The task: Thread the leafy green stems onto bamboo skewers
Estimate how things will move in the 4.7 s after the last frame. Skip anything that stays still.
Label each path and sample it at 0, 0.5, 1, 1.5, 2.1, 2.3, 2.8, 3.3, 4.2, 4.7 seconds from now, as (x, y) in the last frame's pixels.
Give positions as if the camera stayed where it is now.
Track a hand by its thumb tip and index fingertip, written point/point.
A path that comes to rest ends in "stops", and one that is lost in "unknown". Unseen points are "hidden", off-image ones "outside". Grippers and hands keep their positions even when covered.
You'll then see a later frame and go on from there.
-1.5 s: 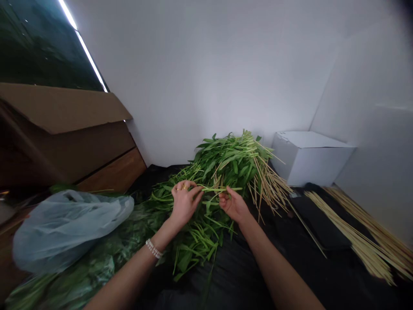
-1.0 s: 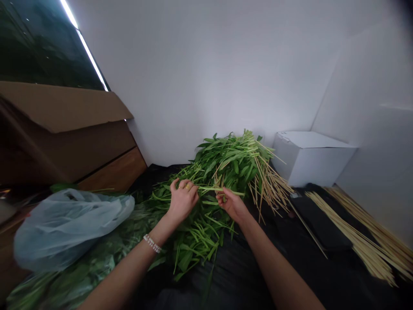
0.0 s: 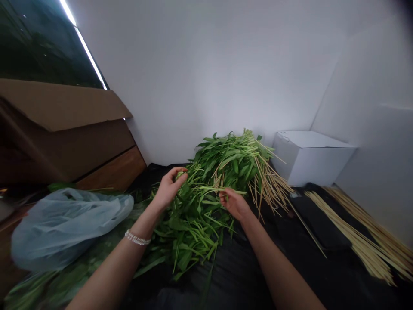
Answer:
left hand: (187, 175)/(188, 173) (202, 197)/(206, 194) (194, 193)/(196, 197) (183, 177)/(186, 180) (205, 196)/(207, 193) (205, 198)/(208, 193) (200, 193)/(200, 198) (157, 167)/(161, 172) (171, 194)/(168, 198) (173, 199)/(174, 197)
right hand: (225, 190)/(224, 190) (219, 194)/(215, 194) (218, 193)/(212, 191) (222, 190)/(219, 188) (216, 195)/(213, 192) (215, 195)/(212, 192) (214, 194)/(209, 191) (221, 193)/(218, 193) stops

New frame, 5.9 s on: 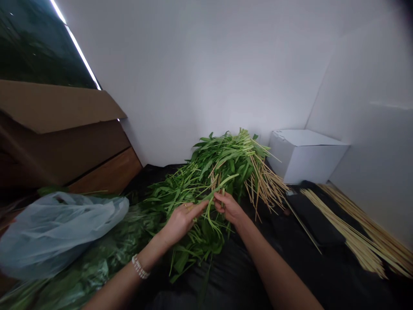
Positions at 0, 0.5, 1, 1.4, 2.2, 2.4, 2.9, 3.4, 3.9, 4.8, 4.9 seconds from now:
left hand: (198, 213)/(209, 202) (179, 192)/(181, 192) (209, 208)/(207, 209) (195, 197)/(196, 197) (179, 180)/(178, 179) (202, 195)/(204, 194) (199, 203)/(202, 203) (174, 183)/(178, 185) (203, 201)/(204, 198) (171, 180)/(176, 184) (186, 197)/(189, 199)
right hand: (214, 194)/(216, 197) (217, 188)/(222, 191) (217, 188)/(223, 191) (213, 190)/(216, 191) (217, 188)/(220, 193) (213, 190)/(218, 195) (216, 189)/(219, 195) (219, 189)/(221, 193) (209, 194)/(212, 199) (226, 184)/(219, 190) (225, 184)/(219, 190)

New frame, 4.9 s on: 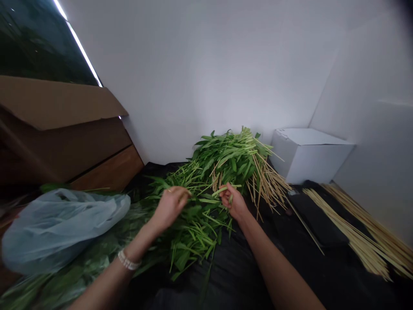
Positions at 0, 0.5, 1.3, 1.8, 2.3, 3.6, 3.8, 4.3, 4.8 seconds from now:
leafy green stem: hidden hidden (187, 168) (210, 192) (207, 191) (211, 186) (212, 187) (209, 192) (206, 192)
left hand: (187, 195)/(190, 198) (203, 195)/(206, 196) (185, 172)/(185, 169) (203, 196)/(206, 190) (190, 193)/(191, 192) (167, 173)/(165, 174) (171, 174)/(167, 173) (197, 199)/(197, 197) (192, 198)/(195, 196)
right hand: (227, 183)/(221, 189) (226, 183)/(220, 189) (224, 187)/(222, 191) (219, 187)/(220, 192) (226, 184)/(226, 190) (223, 187)/(223, 187) (222, 187)/(221, 185) (219, 189)/(217, 188) (217, 188)/(217, 190)

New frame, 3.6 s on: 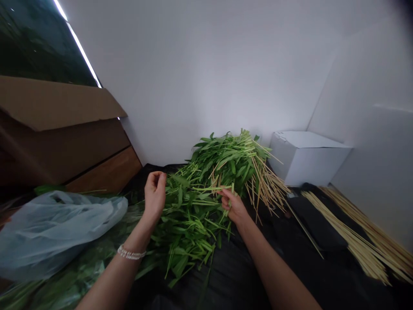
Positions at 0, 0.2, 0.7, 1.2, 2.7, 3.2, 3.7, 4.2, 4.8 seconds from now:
leafy green stem: (210, 189) (211, 190) (208, 195) (205, 195) (207, 195) (216, 188) (210, 194) (205, 202) hidden
left hand: (165, 175)/(164, 176) (169, 177)/(165, 175) (196, 201)/(196, 200) (191, 201)/(194, 198) (197, 200)/(200, 196) (177, 185)/(179, 185) (185, 180)/(185, 185) (201, 204)/(204, 201) (181, 184)/(182, 188)
right hand: (222, 189)/(222, 189) (221, 190)/(220, 187) (218, 192)/(216, 190) (216, 191)/(216, 193) (217, 190)/(215, 196) (221, 189)/(221, 193) (213, 194)/(214, 197) (208, 198)/(210, 201) (226, 187)/(226, 190)

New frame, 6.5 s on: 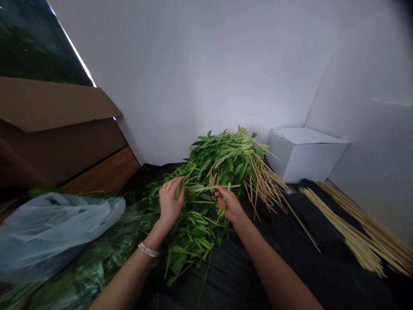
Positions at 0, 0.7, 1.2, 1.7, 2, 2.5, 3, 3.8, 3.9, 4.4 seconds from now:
leafy green stem: (212, 187) (208, 190) (204, 190) (211, 189) (208, 192) (205, 192) hidden hidden hidden hidden
long leafy green stem: hidden hidden hidden hidden hidden hidden hidden (206, 187) (212, 193) (221, 185)
left hand: (185, 186)/(187, 178) (199, 195)/(201, 193) (190, 192)/(192, 193) (188, 178)/(187, 175) (205, 193)/(207, 191) (192, 189)/(194, 192) (175, 173)/(175, 174) (196, 191)/(198, 186) (202, 197)/(205, 192) (193, 212)/(192, 214)
right hand: (219, 188)/(218, 189) (215, 190)/(213, 189) (213, 190)/(214, 194) (218, 187)/(218, 191) (213, 190)/(214, 195) (216, 189)/(216, 192) (222, 193)/(222, 195) (211, 194)/(210, 191) (211, 193)/(210, 190) (232, 184)/(230, 183)

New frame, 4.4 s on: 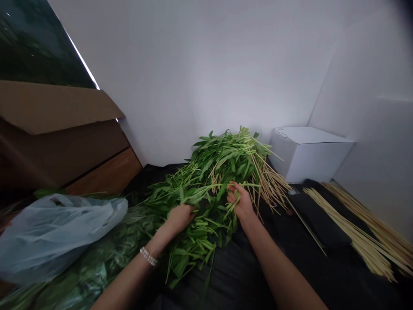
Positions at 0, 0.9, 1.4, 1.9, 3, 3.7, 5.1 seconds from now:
left hand: (194, 212)/(194, 214) (199, 188)/(198, 191) (197, 197)/(202, 194) (199, 197)/(201, 192) (164, 171)/(167, 173) (201, 197)/(203, 192) (184, 175)/(186, 181)
right hand: (234, 184)/(232, 184) (225, 184)/(225, 188) (223, 184)/(223, 189) (221, 186)/(220, 192) (223, 187)/(224, 190) (217, 190)/(218, 192) (220, 190)/(219, 188)

